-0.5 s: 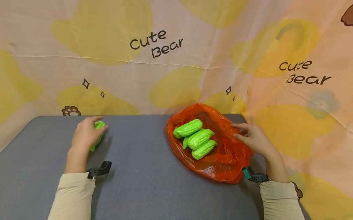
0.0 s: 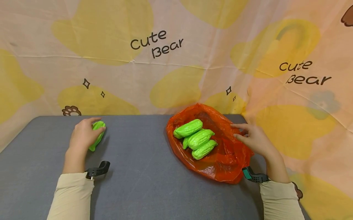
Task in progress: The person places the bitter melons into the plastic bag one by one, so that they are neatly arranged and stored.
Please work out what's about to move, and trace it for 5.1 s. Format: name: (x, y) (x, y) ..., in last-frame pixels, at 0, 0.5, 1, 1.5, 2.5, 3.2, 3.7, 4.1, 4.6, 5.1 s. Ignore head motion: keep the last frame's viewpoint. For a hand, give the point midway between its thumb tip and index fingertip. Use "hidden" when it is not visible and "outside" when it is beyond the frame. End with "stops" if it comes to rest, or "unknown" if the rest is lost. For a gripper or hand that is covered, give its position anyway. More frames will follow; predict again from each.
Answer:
green bitter melon: (98, 136) (98, 136) (98, 135) (98, 135) (106, 125) (119, 120) (135, 116) (153, 112) (175, 111) (190, 113)
left hand: (100, 123) (96, 126) (97, 128) (98, 127) (105, 119) (120, 116) (135, 113) (153, 110) (175, 111) (192, 113)

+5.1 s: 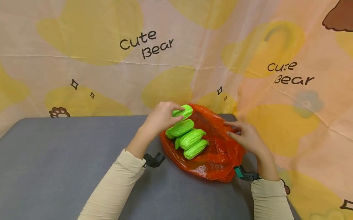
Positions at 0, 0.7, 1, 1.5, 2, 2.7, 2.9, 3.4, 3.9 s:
green bitter melon: (180, 114) (188, 119) (191, 122) (191, 126) stops
left hand: (182, 113) (191, 119) (193, 121) (195, 125) (195, 124) (191, 123) (190, 122) (178, 118) (164, 119)

